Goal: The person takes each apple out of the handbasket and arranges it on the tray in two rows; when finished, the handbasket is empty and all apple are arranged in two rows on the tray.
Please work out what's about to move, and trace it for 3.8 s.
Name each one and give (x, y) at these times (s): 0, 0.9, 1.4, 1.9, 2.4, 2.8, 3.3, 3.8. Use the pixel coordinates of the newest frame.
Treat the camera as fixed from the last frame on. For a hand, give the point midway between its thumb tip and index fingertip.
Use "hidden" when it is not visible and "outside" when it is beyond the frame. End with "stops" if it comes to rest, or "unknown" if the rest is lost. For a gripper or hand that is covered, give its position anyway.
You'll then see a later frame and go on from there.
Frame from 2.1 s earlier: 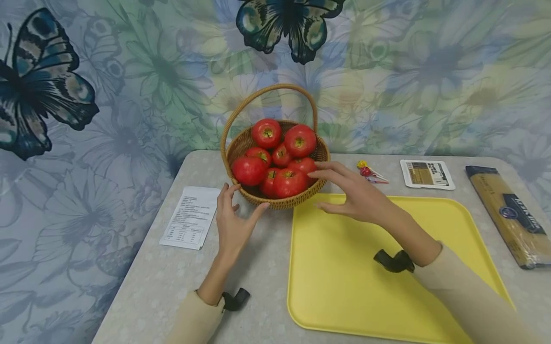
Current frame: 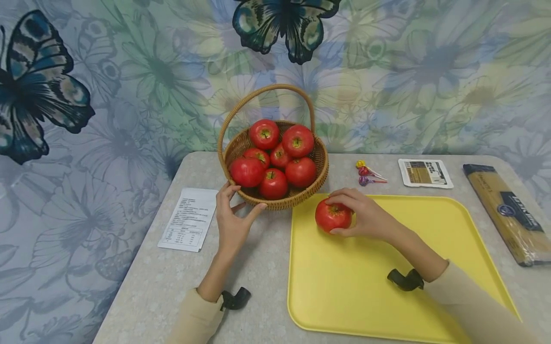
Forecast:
red apple: (298, 141) (298, 141) (296, 142) (295, 142) (295, 142) (324, 148) (368, 210) (368, 219)
right hand: (322, 218) (317, 188) (291, 146) (285, 145) (286, 144) (318, 151) (362, 211) (360, 218)

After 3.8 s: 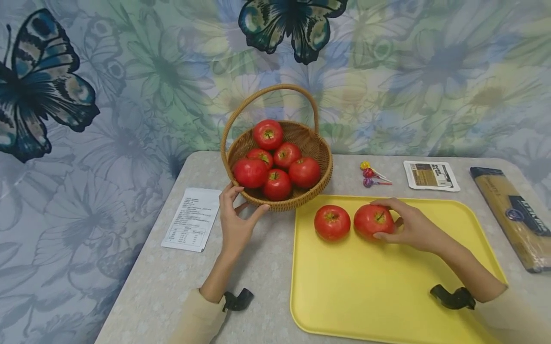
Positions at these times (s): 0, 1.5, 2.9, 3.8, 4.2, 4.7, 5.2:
red apple: (251, 172) (248, 172) (307, 153) (419, 221) (414, 225) (407, 229) (407, 229)
right hand: (365, 221) (245, 169) (305, 157) (415, 227) (410, 231) (412, 216) (369, 182)

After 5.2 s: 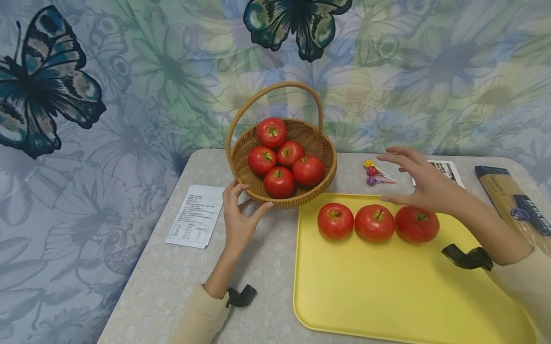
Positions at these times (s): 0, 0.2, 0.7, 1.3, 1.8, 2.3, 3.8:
red apple: (272, 133) (272, 133) (272, 133) (272, 133) (270, 130) (269, 132) (458, 192)
right hand: (373, 179) (342, 169) (286, 149) (267, 122) (260, 132) (260, 134) (451, 192)

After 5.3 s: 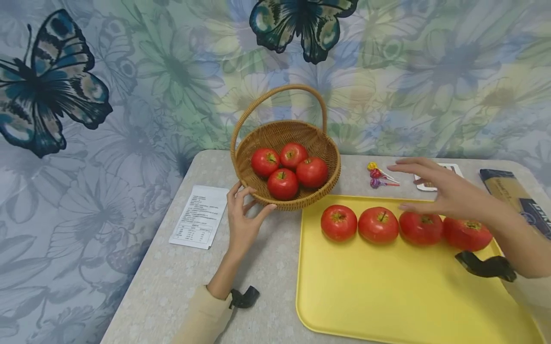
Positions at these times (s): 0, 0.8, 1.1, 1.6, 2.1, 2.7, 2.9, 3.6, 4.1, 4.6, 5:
red apple: (282, 184) (282, 183) (280, 184) (280, 185) (279, 175) (340, 217) (343, 250) (340, 266) stops
red apple: (312, 172) (312, 172) (312, 172) (312, 172) (312, 172) (312, 172) (312, 172) (312, 172) (312, 172) (312, 172) (294, 179)
right hand: (387, 190) (268, 183) (267, 189) (268, 188) (267, 179) (327, 222) (331, 253) (327, 275) (325, 225) (286, 170) (284, 172)

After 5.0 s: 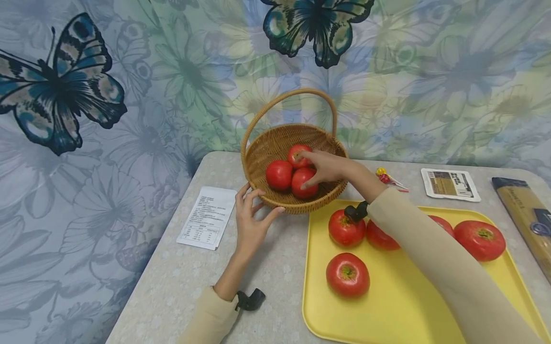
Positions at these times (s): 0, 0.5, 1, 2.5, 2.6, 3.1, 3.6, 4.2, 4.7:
red apple: (305, 183) (303, 184) (305, 185) (392, 233) (397, 242) (398, 274) (398, 276) stops
right hand: (292, 176) (294, 181) (294, 183) (387, 241) (393, 252) (393, 281) (396, 284) (391, 253) (347, 189)

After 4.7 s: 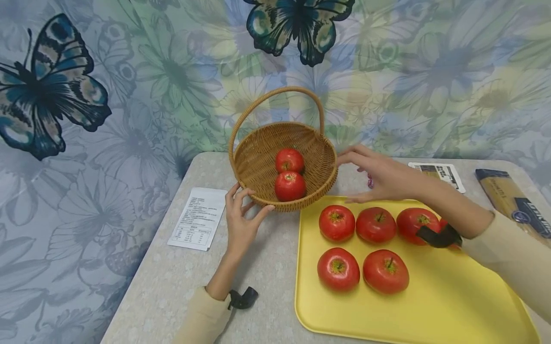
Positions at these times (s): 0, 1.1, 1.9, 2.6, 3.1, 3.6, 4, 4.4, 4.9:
red apple: (290, 186) (286, 186) (314, 166) (401, 204) (430, 245) (433, 269) stops
right hand: (333, 185) (274, 188) (302, 167) (392, 205) (423, 246) (428, 269) (424, 271) (425, 273) (437, 262)

